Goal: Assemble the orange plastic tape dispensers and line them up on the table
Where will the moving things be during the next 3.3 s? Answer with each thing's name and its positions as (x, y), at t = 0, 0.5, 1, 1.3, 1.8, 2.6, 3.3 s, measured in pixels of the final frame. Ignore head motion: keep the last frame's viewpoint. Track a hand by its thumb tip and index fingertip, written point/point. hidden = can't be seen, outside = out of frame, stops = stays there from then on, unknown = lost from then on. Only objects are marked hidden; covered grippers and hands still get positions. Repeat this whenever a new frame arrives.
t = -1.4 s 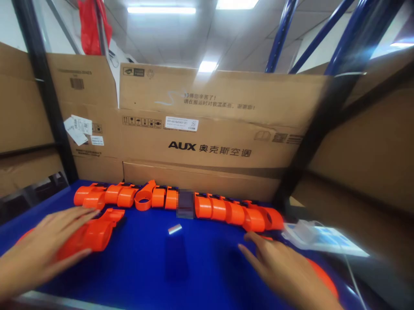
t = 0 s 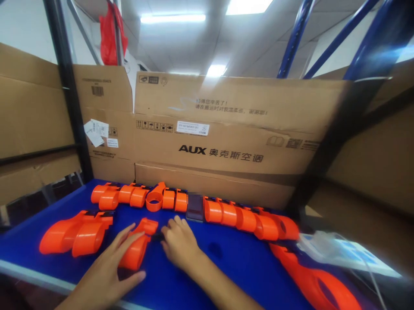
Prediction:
orange plastic tape dispenser: (137, 246) (140, 234) (144, 240) (157, 248) (170, 257) stops
small metal blade: (184, 232) (183, 232) (181, 232) (190, 211) (192, 214) (191, 214) (184, 214)
left hand: (136, 264)/(140, 231) (145, 246)/(137, 221) (128, 239)/(129, 223) (149, 256)/(151, 232) (171, 268)/(167, 235) (173, 264)/(170, 233) (174, 262)/(165, 229)
right hand: (162, 239)/(165, 234) (190, 230)/(189, 225) (186, 231)/(184, 232) (190, 214)/(190, 218) (196, 214)/(193, 217) (194, 215)/(190, 217) (192, 217)/(189, 208)

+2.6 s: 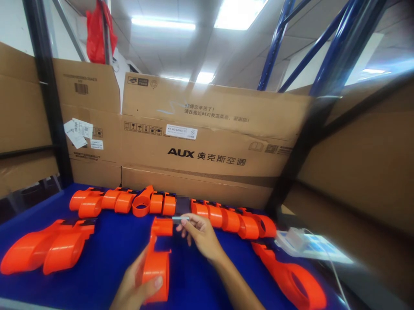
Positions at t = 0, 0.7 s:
right hand: (183, 219)/(179, 221) (181, 221)/(177, 211)

